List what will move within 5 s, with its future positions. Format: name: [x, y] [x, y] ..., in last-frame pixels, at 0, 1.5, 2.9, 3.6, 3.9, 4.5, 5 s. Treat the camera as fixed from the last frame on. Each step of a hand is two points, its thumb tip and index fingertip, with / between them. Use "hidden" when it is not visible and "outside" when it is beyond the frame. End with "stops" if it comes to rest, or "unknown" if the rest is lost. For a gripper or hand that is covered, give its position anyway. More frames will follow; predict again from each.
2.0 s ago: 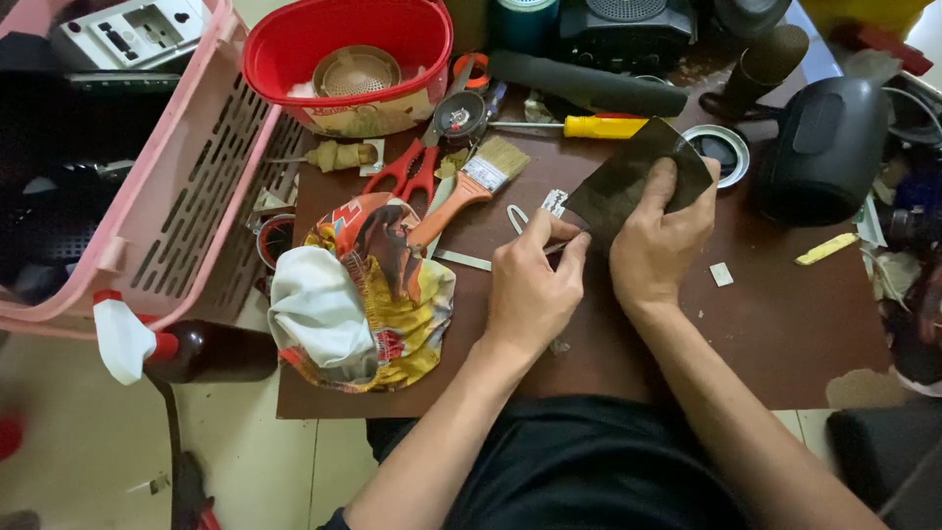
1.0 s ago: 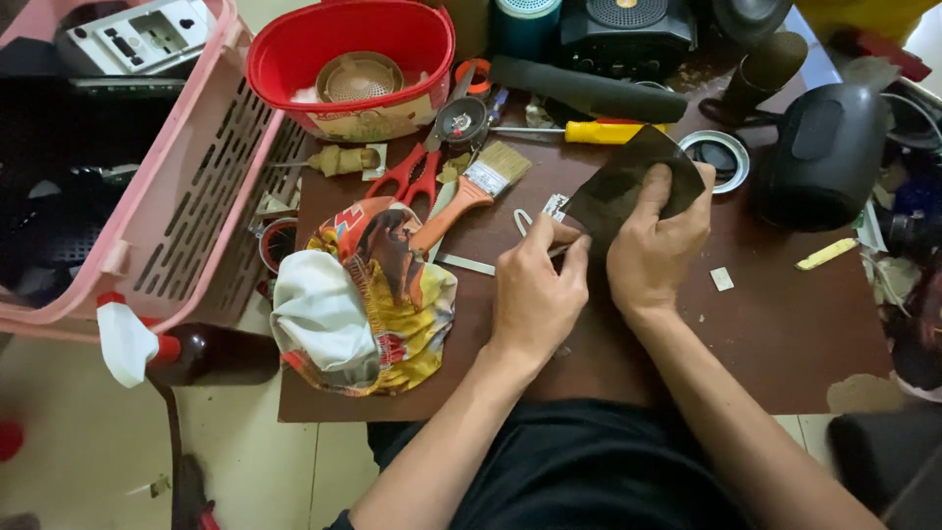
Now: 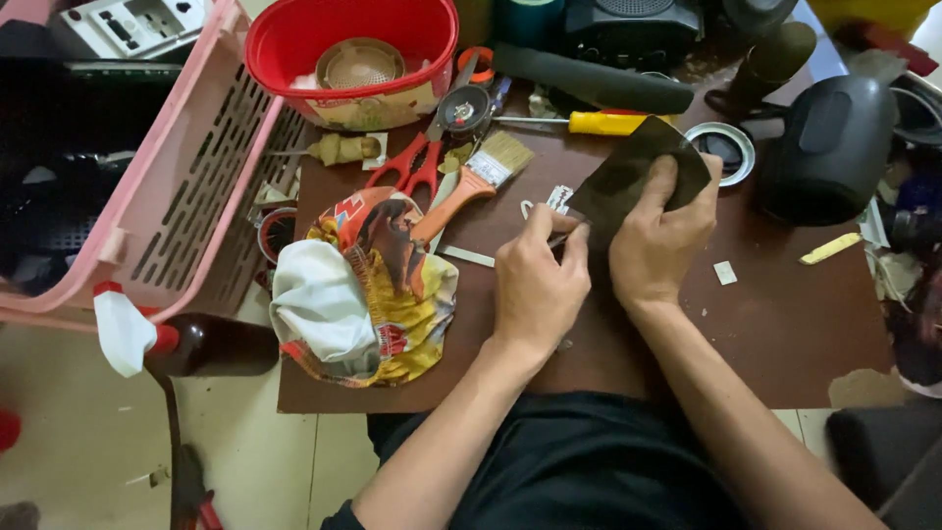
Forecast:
curved black speaker grille: [633, 177] [629, 177] [629, 183] [626, 183] [630, 179] [651, 189] [648, 185]
flat metal strip: [468, 256] [511, 262] hidden hidden hidden [541, 253] [559, 240]
pointed metal tweezers: [558, 241] [541, 194] stops
left hand: [582, 229]/[575, 231] [506, 263]/[501, 258] [562, 237]/[571, 232] [570, 243]/[577, 238] [562, 244]/[569, 233] [541, 236]/[575, 220] [589, 210]/[593, 192]
right hand: [673, 157]/[666, 163] [667, 179]/[670, 137] [656, 183]/[663, 131] [656, 181]/[666, 130] [657, 178]/[668, 132] [681, 160]/[679, 125] [700, 170]/[635, 147]

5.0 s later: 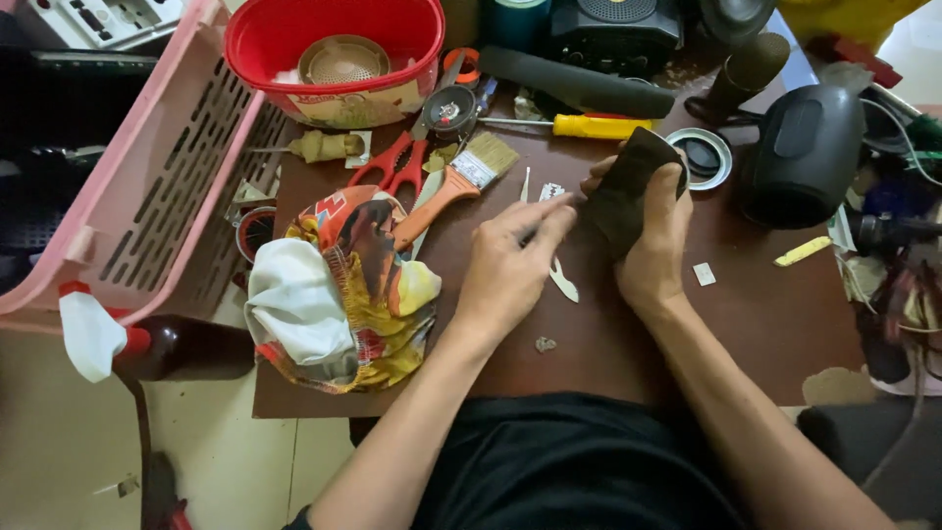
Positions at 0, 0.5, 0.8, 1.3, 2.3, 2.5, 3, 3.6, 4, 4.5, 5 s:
curved black speaker grille: [630, 188] [631, 186] [625, 188] [620, 189] [625, 191] [627, 199] [620, 196] [600, 189] [609, 171] [604, 173] [600, 175]
flat metal strip: [543, 242] [563, 228] [555, 230] hidden hidden hidden hidden hidden [547, 218] hidden hidden
left hand: [572, 213]/[577, 195] [589, 223]/[589, 219] [583, 221]/[579, 218] [585, 231]/[579, 228] [583, 244]/[588, 239] [583, 253]/[592, 253] [567, 245]/[587, 251] [560, 239]/[563, 237] [566, 209]/[557, 205] [579, 211]/[575, 210] [573, 226]/[579, 223]
right hand: [680, 174]/[617, 151] [682, 166]/[601, 154] [671, 167]/[599, 156] [671, 166]/[594, 160] [661, 157]/[589, 163] [611, 174]/[597, 181] [610, 197]/[602, 207] [595, 207]/[610, 192] [597, 207]/[617, 208] [605, 204]/[618, 218] [604, 203]/[615, 220]

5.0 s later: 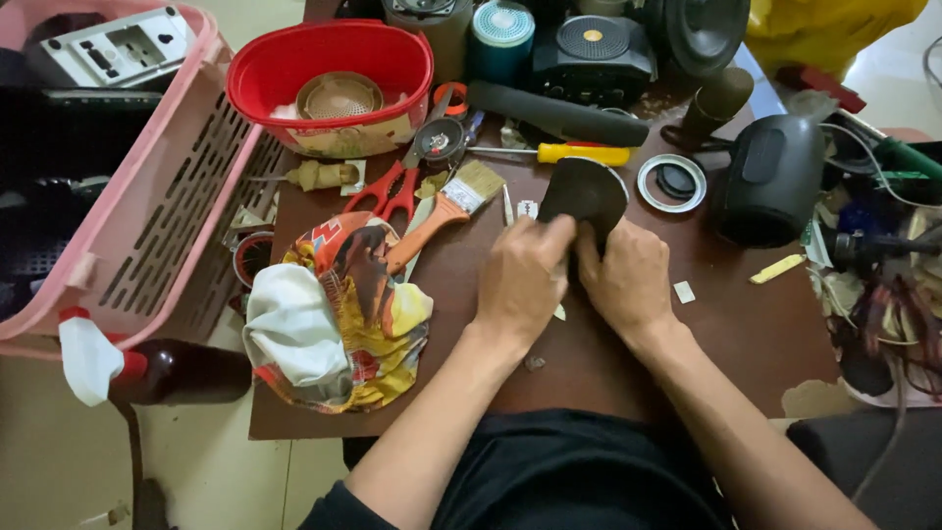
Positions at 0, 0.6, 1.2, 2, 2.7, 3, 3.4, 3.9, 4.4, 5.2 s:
left hand: [558, 247]/[564, 245] [557, 253]/[567, 238] [555, 249]/[565, 233] [559, 229]/[558, 230] [566, 238]/[565, 239] [557, 230]/[559, 230] [541, 220]/[534, 224] [552, 229]/[548, 231] [556, 228]/[550, 234] [545, 220]/[539, 227]

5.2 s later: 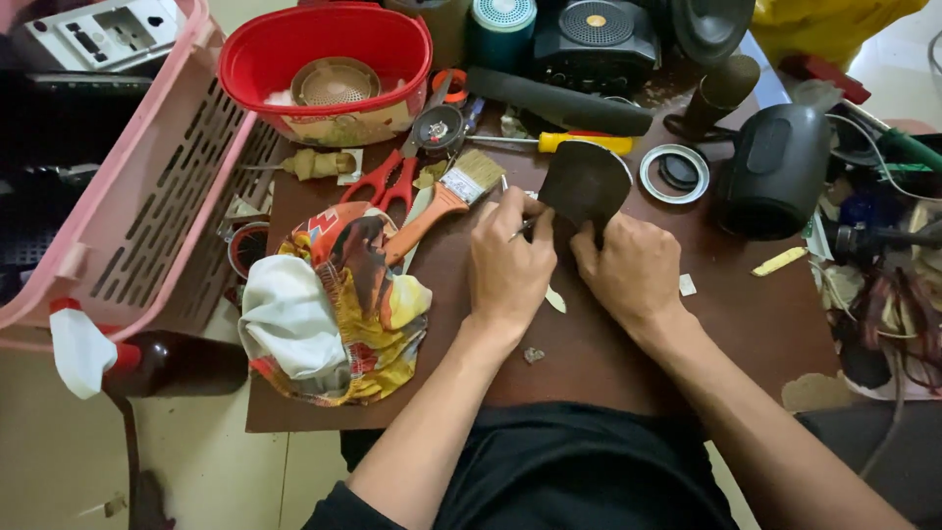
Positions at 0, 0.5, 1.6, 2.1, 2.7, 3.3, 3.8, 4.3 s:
curved black speaker grille: [586, 184] [586, 184] [606, 172] [606, 170] [604, 176] [599, 175] [599, 170] [608, 180]
flat metal strip: [527, 227] hidden hidden [517, 175] stops
double-edge razor blade: [527, 199] [527, 199] hidden [532, 219] [548, 221] [549, 207] hidden hidden
left hand: [546, 211]/[540, 218] [564, 224]/[560, 227] [548, 221]/[530, 201] [533, 216]/[527, 208] [548, 215]/[548, 203] [554, 212]/[555, 210] [563, 217]/[561, 215] [560, 205]/[555, 202]
right hand: [587, 228]/[607, 246] [587, 228]/[605, 243] [606, 228]/[624, 242] [603, 227]/[621, 239] [600, 229]/[620, 247] [596, 231]/[617, 249] [597, 223]/[604, 166] [586, 161]/[572, 155]

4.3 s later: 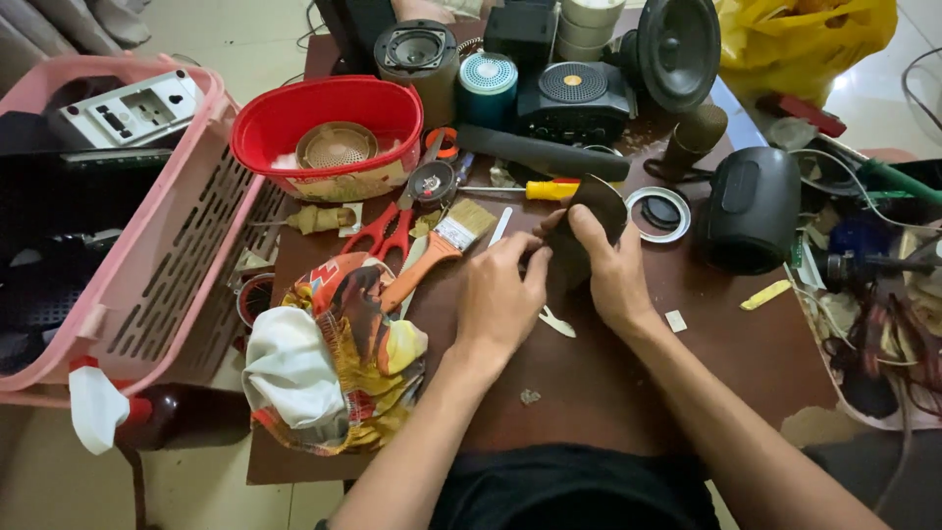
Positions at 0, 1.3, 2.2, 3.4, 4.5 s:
curved black speaker grille: [586, 228] [595, 244] stops
left hand: [545, 251]/[541, 249] [547, 274]/[551, 284] [558, 280]/[567, 293] [543, 273]/[553, 280] [556, 278]/[564, 279]
right hand: [563, 213]/[552, 206] [623, 218]/[553, 210] [622, 237]/[555, 208] [635, 241]/[579, 221] [650, 231]/[581, 213]

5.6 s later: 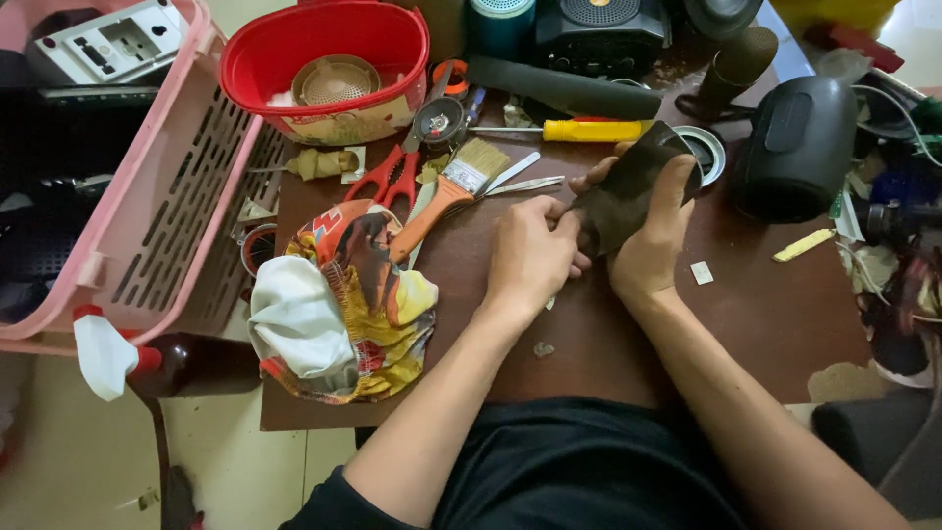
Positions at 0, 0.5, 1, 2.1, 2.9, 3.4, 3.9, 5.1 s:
right hand: [695, 166]/[618, 148] [686, 171]/[615, 151] [680, 175]/[613, 154] [654, 180]/[596, 152] [646, 174]/[592, 157] [659, 181]/[596, 155] [653, 172]/[603, 148] [648, 170]/[597, 152]

